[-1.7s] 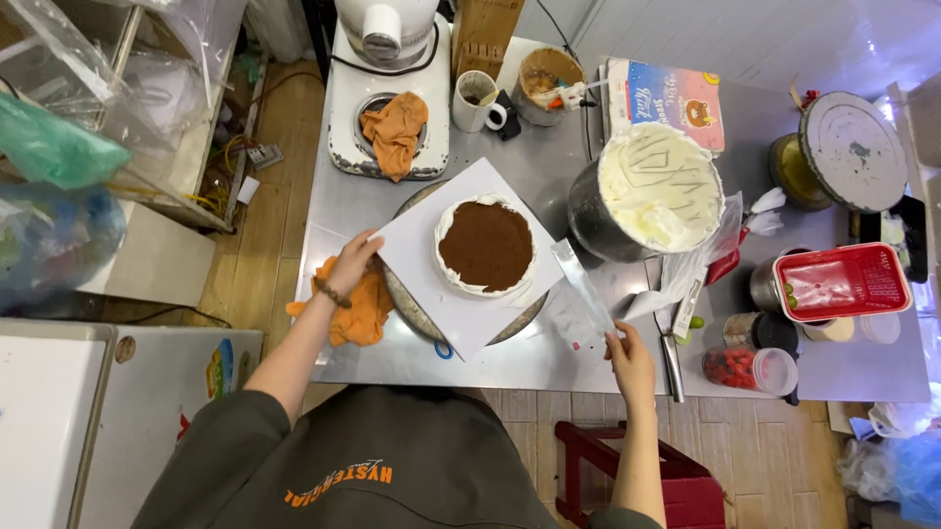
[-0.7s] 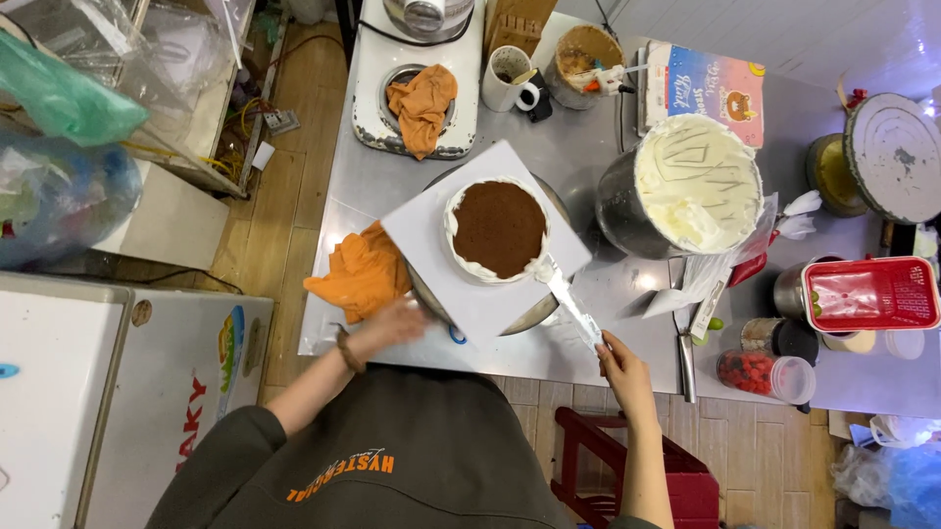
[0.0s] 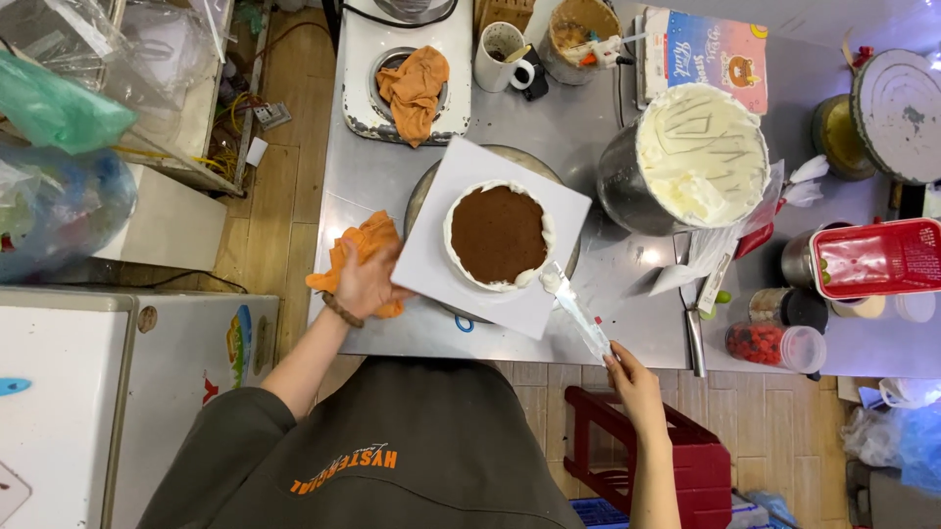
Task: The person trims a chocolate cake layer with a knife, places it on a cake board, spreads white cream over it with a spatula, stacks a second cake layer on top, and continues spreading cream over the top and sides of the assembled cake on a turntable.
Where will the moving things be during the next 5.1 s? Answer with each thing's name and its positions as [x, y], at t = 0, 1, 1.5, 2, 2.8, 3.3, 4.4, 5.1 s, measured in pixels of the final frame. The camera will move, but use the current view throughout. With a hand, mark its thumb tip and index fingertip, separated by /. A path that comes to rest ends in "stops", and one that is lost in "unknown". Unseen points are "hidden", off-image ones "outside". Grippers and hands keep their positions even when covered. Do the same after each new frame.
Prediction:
long metal icing spatula with pink handle: [588, 326] [572, 349] [681, 283] [853, 210] [742, 188] [739, 203] [722, 168] [563, 232]
round cream-covered chocolate cake on square white board: [496, 237] [488, 226] [481, 223] [474, 233] [467, 240] [466, 243] [466, 240] [486, 230]
left hand: [338, 244]/[401, 241] [344, 242]/[405, 242] [404, 282]/[451, 294] [420, 307]/[435, 302] [406, 297]/[411, 283] [408, 296]/[408, 284] [405, 295]/[410, 284] [409, 280]/[416, 269]
right hand: [607, 358]/[610, 343] [603, 371]/[600, 353] [673, 350]/[683, 314] [876, 220]/[872, 220] [772, 183]/[775, 186] [749, 204]/[740, 198] [744, 176]/[737, 173] [606, 268]/[591, 248]

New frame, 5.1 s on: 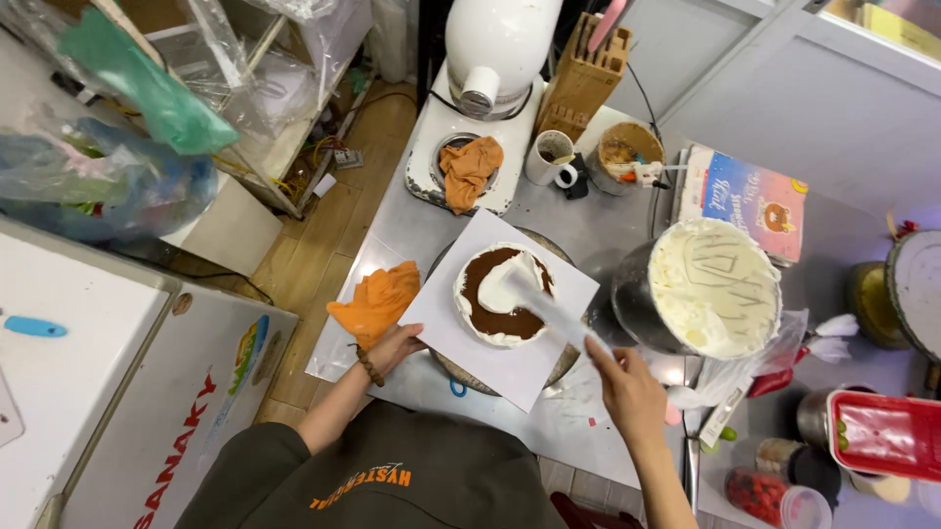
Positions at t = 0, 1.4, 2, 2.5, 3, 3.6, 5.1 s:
long metal icing spatula with pink handle: [565, 322] [811, 208] [747, 298] [750, 319] [731, 313] [551, 351] [530, 340]
right hand: [597, 368]/[586, 344] [762, 223]/[762, 222] [750, 299]/[753, 300] [755, 326]/[760, 323] [745, 331]/[749, 327] [577, 389]/[574, 368] [559, 377]/[558, 358]

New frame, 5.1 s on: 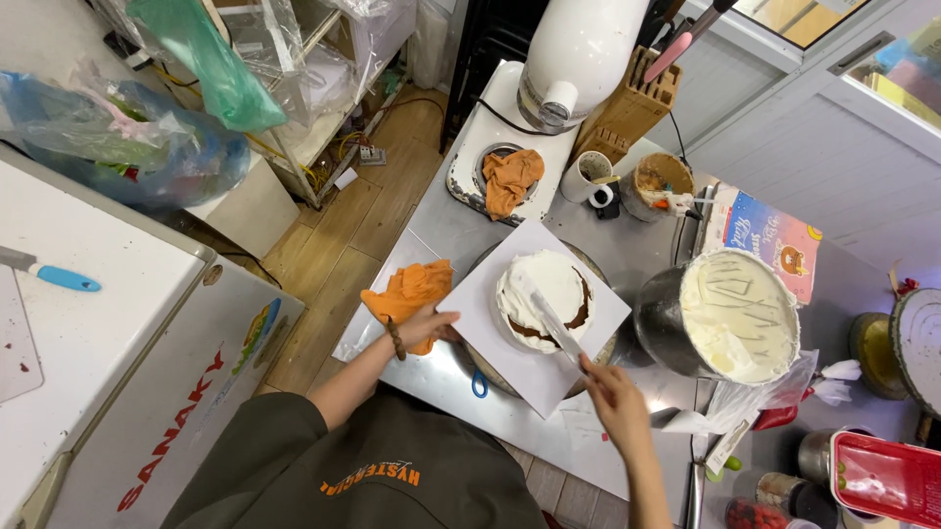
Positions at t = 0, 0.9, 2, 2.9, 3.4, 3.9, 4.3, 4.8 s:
long metal icing spatula with pink handle: [565, 341] [632, 320] [583, 355] [593, 358] [613, 331] [595, 347] [597, 363] [590, 358]
left hand: [457, 315]/[458, 299] [413, 267]/[454, 280] [421, 275]/[461, 291] [423, 290]/[456, 302] [400, 266]/[441, 263] [424, 302]/[462, 324] [436, 293]/[486, 328] [445, 306]/[491, 337]
right hand: [593, 379]/[591, 361] [648, 355]/[646, 331] [616, 381]/[611, 361] [626, 388]/[621, 367] [636, 378]/[636, 362] [621, 391]/[623, 376] [616, 405]/[619, 386] [605, 398]/[610, 380]

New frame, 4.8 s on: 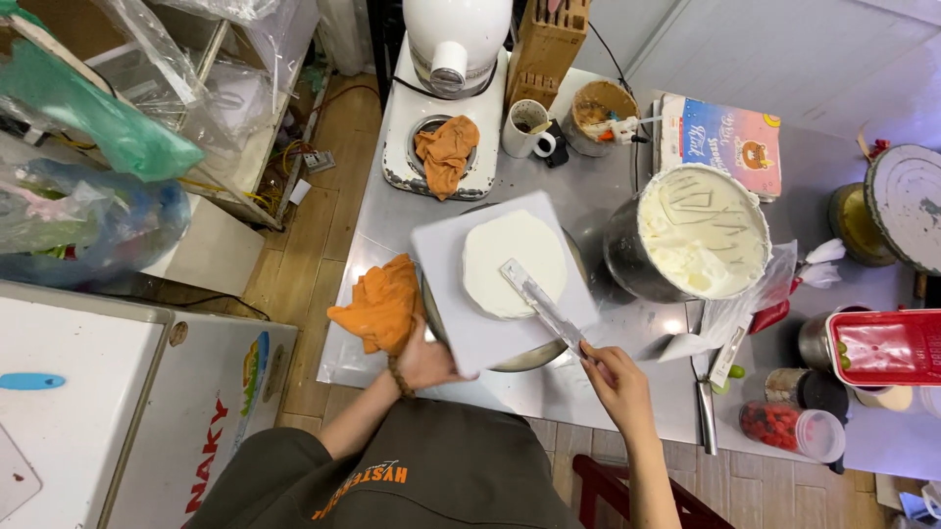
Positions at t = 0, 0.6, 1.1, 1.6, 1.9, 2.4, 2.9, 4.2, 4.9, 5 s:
long metal icing spatula with pink handle: [560, 325] [561, 331] [670, 267] [698, 351] [693, 336] [709, 297] [736, 345] [479, 252] [488, 303] [483, 313]
round cream-covered chocolate cake on square white board: [512, 269] [513, 286] [523, 272] [520, 264] [518, 266] [506, 265] [513, 270] [519, 277] [523, 285] [519, 288]
left hand: [412, 307]/[467, 324] [393, 294]/[451, 311] [369, 286]/[437, 288] [404, 301]/[463, 312] [400, 295]/[461, 303] [398, 312]/[462, 326] [486, 359]/[497, 364] [406, 305]/[446, 307] [389, 296]/[429, 291] [369, 292]/[416, 278]
right hand: [584, 362]/[585, 343] [582, 373]/[584, 351] [658, 321]/[665, 307] [679, 411]/[689, 395] [678, 394]/[706, 369] [707, 329]/[738, 319] [728, 425]/[742, 394] [497, 263]/[499, 262] [508, 303]/[516, 308] [507, 312]/[513, 316]

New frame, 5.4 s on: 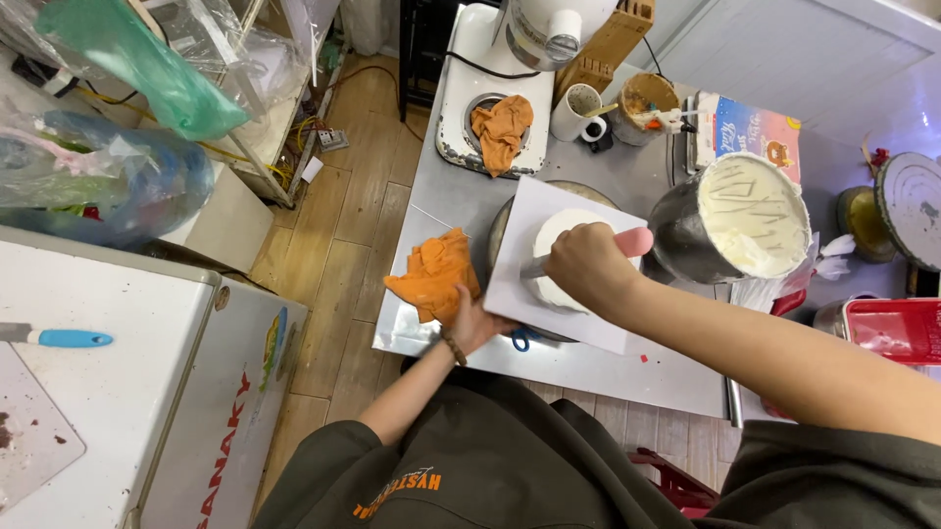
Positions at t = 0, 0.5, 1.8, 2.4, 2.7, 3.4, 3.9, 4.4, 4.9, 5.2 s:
long metal icing spatula with pink handle: [559, 262] [558, 266] [574, 240] [568, 277] [562, 267] [580, 273] [573, 284] [605, 286] [743, 244] [726, 325]
round cream-covered chocolate cake on square white board: [573, 262] [564, 251] [583, 256] [572, 250] [565, 238] [578, 245] [564, 248] [572, 239] [583, 241] [581, 241]
left hand: [456, 282]/[512, 288] [466, 288]/[521, 296] [461, 283]/[509, 289] [442, 266]/[502, 269] [438, 267]/[498, 268] [421, 255]/[481, 243] [422, 260]/[488, 252] [441, 263]/[491, 261] [494, 272]/[497, 266] [496, 280]/[504, 276]
right hand: [583, 263]/[588, 265] [576, 262]/[580, 266] [596, 241]/[601, 245] [594, 274]/[599, 276] [593, 264]/[595, 270] [609, 267]/[612, 273] [600, 284]/[597, 287] [630, 279]/[626, 282] [725, 284]/[742, 261] [715, 379]/[734, 357]

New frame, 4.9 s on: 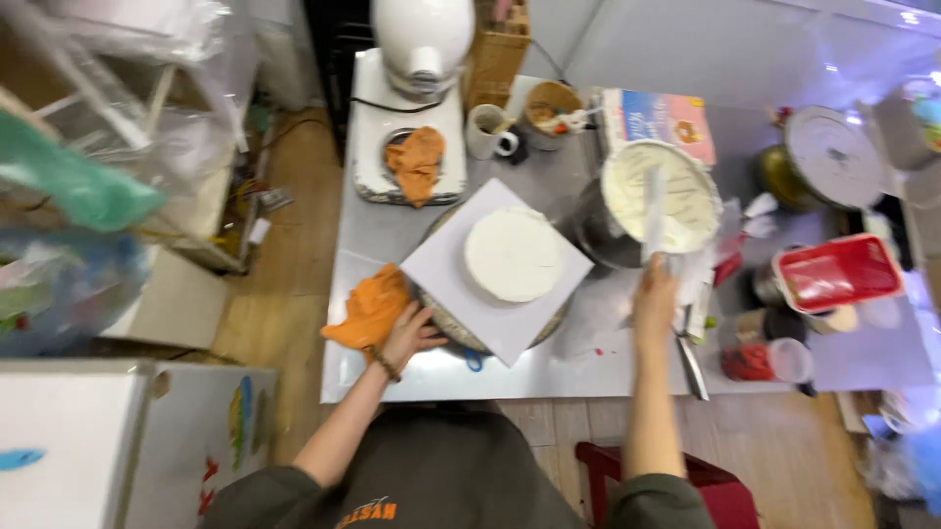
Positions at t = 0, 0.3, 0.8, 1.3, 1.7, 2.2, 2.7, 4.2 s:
long metal icing spatula with pink handle: [653, 235] [654, 316] [765, 221] [697, 191] [495, 260] [478, 269] [470, 256] [463, 298]
round cream-covered chocolate cake on square white board: [509, 260] [507, 260] [510, 266] [507, 268] [518, 271] [515, 276] [510, 270] [493, 282]
left hand: [427, 309]/[432, 301] [431, 316]/[440, 310] [430, 313]/[438, 307] [425, 316]/[428, 306] [431, 320]/[436, 314] [459, 351]/[453, 332] [475, 373]/[479, 352] [396, 317]/[446, 323]
right hand: [647, 276]/[656, 251] [654, 371]/[668, 345] [793, 219]/[783, 220] [729, 201]/[718, 210] [525, 260]/[502, 253] [500, 266]/[492, 268] [493, 255]/[491, 254] [484, 293]/[488, 292]

